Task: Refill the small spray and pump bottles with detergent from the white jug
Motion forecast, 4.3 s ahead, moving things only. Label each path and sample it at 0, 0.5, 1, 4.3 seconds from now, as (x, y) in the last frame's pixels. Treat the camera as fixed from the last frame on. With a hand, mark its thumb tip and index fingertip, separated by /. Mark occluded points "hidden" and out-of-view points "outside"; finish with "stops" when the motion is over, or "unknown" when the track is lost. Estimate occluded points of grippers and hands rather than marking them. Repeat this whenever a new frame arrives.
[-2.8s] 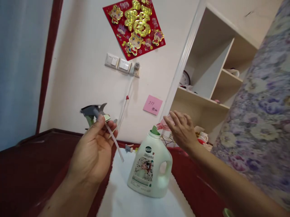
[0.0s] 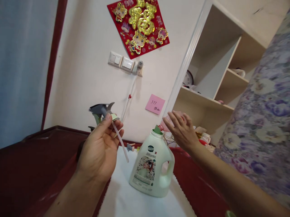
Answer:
grey and green spray head with tube: (103, 112) (105, 113) (105, 113) (144, 181)
left hand: (110, 115)/(110, 116) (111, 116)/(112, 116) (111, 115)/(112, 117) (156, 194)/(149, 185)

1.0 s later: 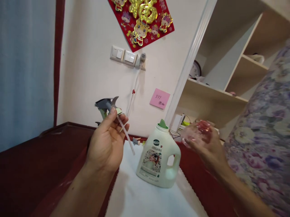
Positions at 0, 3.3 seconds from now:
grey and green spray head with tube: (108, 107) (150, 172)
left hand: (114, 109)/(115, 111) (162, 184)/(155, 177)

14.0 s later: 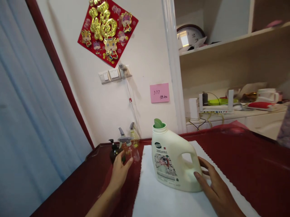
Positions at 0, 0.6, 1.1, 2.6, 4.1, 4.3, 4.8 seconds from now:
translucent pink spray bottle: (132, 154) (134, 152) (146, 174) (159, 201) (157, 204) stops
grey and green spray head with tube: (126, 141) (125, 139) (130, 151) (153, 167) (102, 174) (97, 173) (119, 164)
left hand: (130, 156)/(124, 150) (137, 151)/(127, 144) (147, 170)/(137, 155) (163, 202)/(155, 176) (106, 177)/(116, 167) (99, 177)/(109, 165) (124, 175)/(127, 171)
right hand: (196, 172)/(197, 158) (199, 168)/(198, 158) (197, 188)/(191, 179) (159, 212)/(161, 178) outside/(160, 183) stops

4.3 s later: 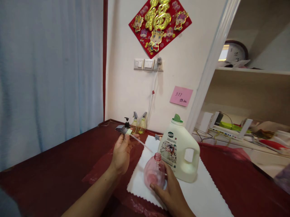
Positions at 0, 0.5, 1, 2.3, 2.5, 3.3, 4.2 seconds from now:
grey and green spray head with tube: (124, 130) (136, 133) (140, 146) (140, 154) stops
left hand: (128, 133)/(131, 130) (139, 142)/(140, 141) (140, 153)/(140, 152) (139, 160)/(137, 156) (139, 159)/(137, 156) (139, 164)/(143, 157) (138, 157)/(141, 157)

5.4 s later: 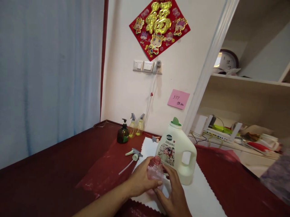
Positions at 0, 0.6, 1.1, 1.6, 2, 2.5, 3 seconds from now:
white detergent jug with green spout: (177, 154) (176, 155) (183, 159) (197, 171) (212, 184) (213, 181) (214, 177)
right hand: (157, 183)/(163, 165) (187, 147)/(187, 147) (191, 143)/(195, 145) unknown

